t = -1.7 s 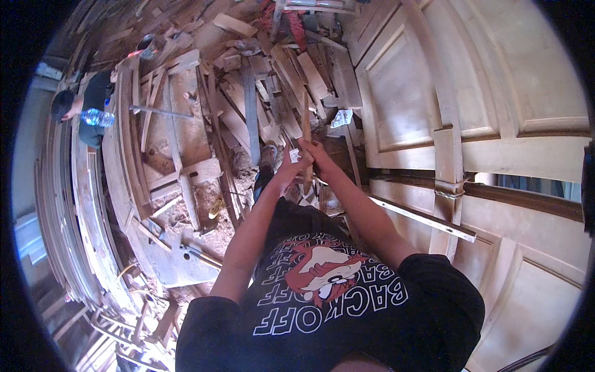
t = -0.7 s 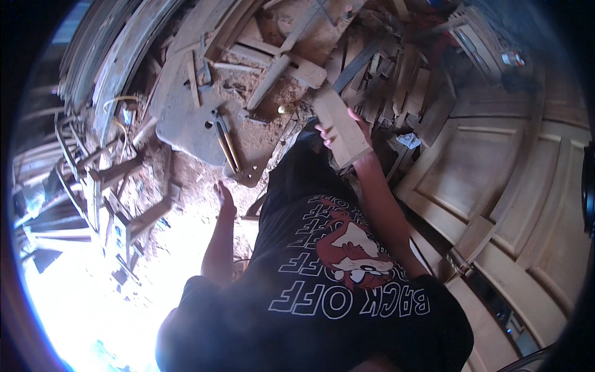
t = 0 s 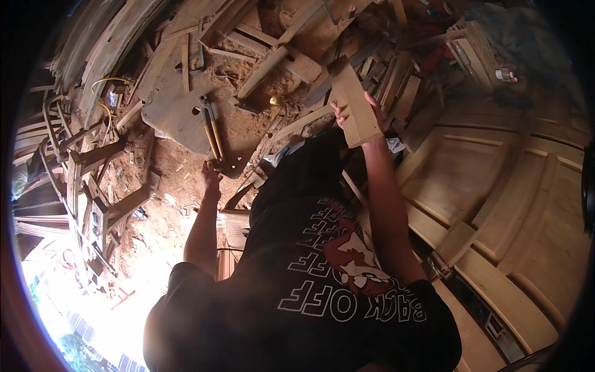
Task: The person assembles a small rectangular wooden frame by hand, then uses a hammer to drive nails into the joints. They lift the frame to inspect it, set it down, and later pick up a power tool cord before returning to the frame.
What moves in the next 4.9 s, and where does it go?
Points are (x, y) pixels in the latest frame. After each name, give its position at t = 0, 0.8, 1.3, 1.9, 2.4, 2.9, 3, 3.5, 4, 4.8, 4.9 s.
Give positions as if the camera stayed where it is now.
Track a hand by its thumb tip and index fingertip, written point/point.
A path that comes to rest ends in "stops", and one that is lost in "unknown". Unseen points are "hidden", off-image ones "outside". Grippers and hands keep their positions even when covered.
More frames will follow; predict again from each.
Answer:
short flat wooden board: (353, 102) (384, 168) (367, 162) (344, 153) hidden hidden hidden (97, 159) (97, 189) (109, 214) (116, 229)
left hand: (210, 161)/(209, 159) (207, 161)/(211, 162) (208, 170)/(212, 168) (221, 162)/(225, 162) (144, 187)/(151, 188) (178, 230)/(188, 231) (192, 241)/(200, 241) (172, 252)/(176, 250) (161, 277)/(164, 276) (158, 294)/(160, 292) (156, 296)/(158, 293)
right hand: (368, 91)/(344, 91) (401, 154)/(392, 150) (367, 139)/(359, 143) (338, 159)/(345, 155) (230, 165)/(246, 162) (177, 146)/(193, 140) (166, 145)/(183, 138) (92, 157)/(104, 160) (90, 187)/(99, 194) (100, 214)/(108, 208) (106, 227)/(114, 220)

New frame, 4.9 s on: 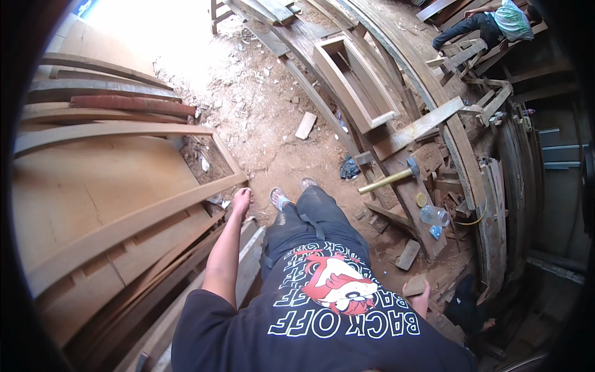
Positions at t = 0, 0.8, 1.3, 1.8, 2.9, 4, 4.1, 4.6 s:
short flat wooden board: (415, 286) (361, 227) (313, 176) (307, 68) (383, 58) (359, 59) (355, 68) (359, 52)
left hand: (249, 190)/(251, 190) (225, 100)/(218, 106) (215, 45)/(219, 52) (205, 82)/(204, 89) (202, 108)/(201, 112) (199, 120)/(198, 123) (197, 123)/(196, 126) (203, 107)/(202, 108)
right hand: (426, 277)/(420, 278) (329, 197)/(339, 200) (306, 187)/(328, 189) (301, 113)/(327, 86) (363, 91)/(396, 80) (359, 102)/(380, 77) (360, 105)/(378, 80) (359, 96)/(382, 70)

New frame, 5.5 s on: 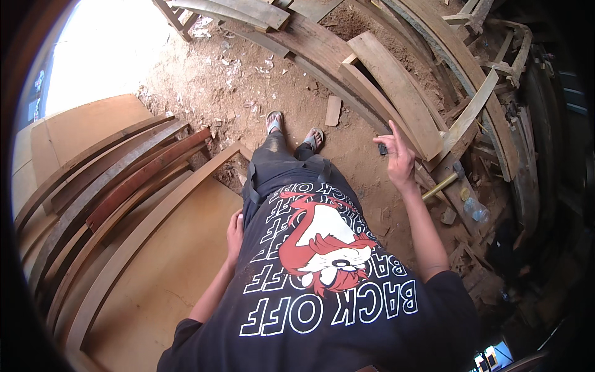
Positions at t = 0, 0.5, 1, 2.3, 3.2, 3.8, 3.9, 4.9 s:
left hand: (241, 214)/(245, 209) (240, 224)/(252, 235) (235, 209)/(236, 207) (227, 176)/(226, 179) (247, 166)/(250, 159) (246, 209)/(246, 213) stops
right hand: (386, 146)/(389, 123) (349, 149)/(353, 129) (350, 204)/(351, 204) (375, 151)/(370, 157) (277, 159)/(271, 147) (278, 139)/(279, 128) (270, 159)/(267, 149) (282, 165)/(278, 154)

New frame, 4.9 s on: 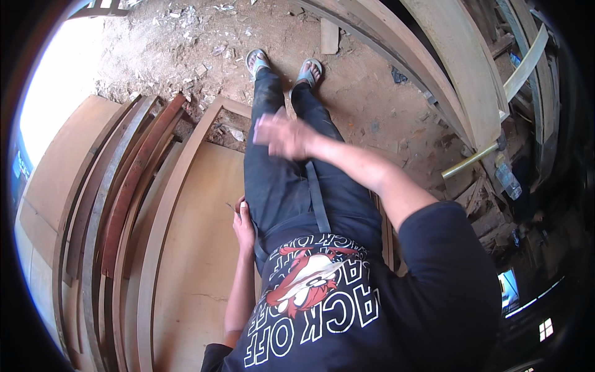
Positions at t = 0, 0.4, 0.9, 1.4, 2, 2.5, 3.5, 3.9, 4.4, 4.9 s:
left hand: (240, 204)/(246, 198) (238, 209)/(246, 207) (280, 152)/(282, 140) (277, 123)/(285, 123) (252, 126)/(251, 138) (275, 112)/(276, 110) (256, 112)/(252, 106) (249, 151)/(249, 157) (194, 120)/(194, 116) (280, 43)/(291, 66)
right hand: (274, 140)/(266, 124) (346, 137)/(345, 126) (306, 159)/(298, 144) (310, 137)/(302, 128) (325, 121)/(325, 131) (315, 113)/(313, 111) (338, 111)/(343, 112) (336, 170)/(325, 177) (517, 194)/(517, 127) (543, 205)/(570, 156)

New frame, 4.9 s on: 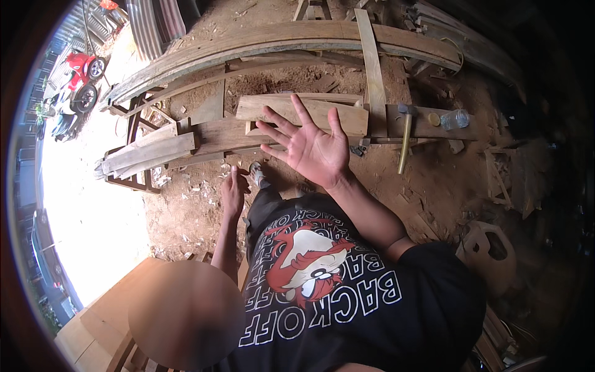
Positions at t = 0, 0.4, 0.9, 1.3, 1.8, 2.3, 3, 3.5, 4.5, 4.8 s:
short flat wooden board: (302, 112) (302, 112) (295, 112) (295, 108) (217, 44) (182, 91) (172, 106) (172, 108) (183, 143) (189, 148)
left hand: (234, 167)/(248, 175) (238, 172)/(237, 173) (246, 107)/(245, 106) (255, 99)/(256, 97) (173, 69)/(174, 72) (152, 119)/(155, 121) (170, 149)/(182, 147) (188, 145)/(170, 133) (176, 169)/(173, 164) (178, 182)/(180, 178)
right hand: (336, 105)/(292, 91) (318, 118)/(320, 95) (352, 115)/(366, 100) (373, 163)/(387, 147) (350, 195)/(352, 198) (357, 182)/(356, 183) (366, 190)/(366, 187) (349, 178)/(349, 175) (363, 183)/(362, 182) (361, 173)/(360, 172)

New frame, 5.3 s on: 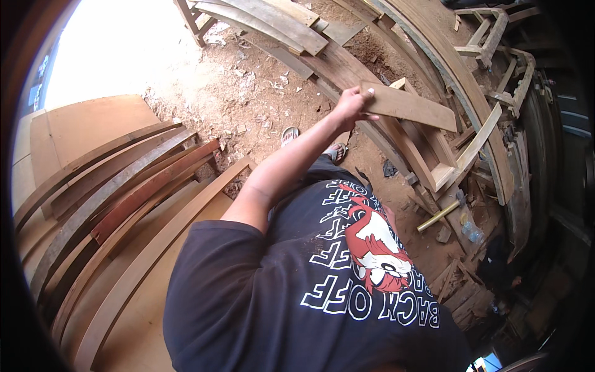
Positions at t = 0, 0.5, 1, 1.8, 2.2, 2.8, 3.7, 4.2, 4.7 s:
left hand: (374, 89)/(376, 91) (364, 99)/(360, 98) (294, 102)/(302, 110) (265, 125)/(267, 128) (248, 126)/(244, 127) (403, 363)/(422, 345) (442, 370)/(450, 365) (326, 140)/(323, 137) (289, 133)/(288, 131)
right hand: (381, 205)/(379, 202) (377, 208)/(377, 205) (329, 136)/(324, 119) (348, 163)/(352, 161) (319, 244)/(317, 245) (308, 247)/(309, 245) (322, 249)/(322, 246) (356, 251)/(355, 245) (332, 247)/(336, 243)

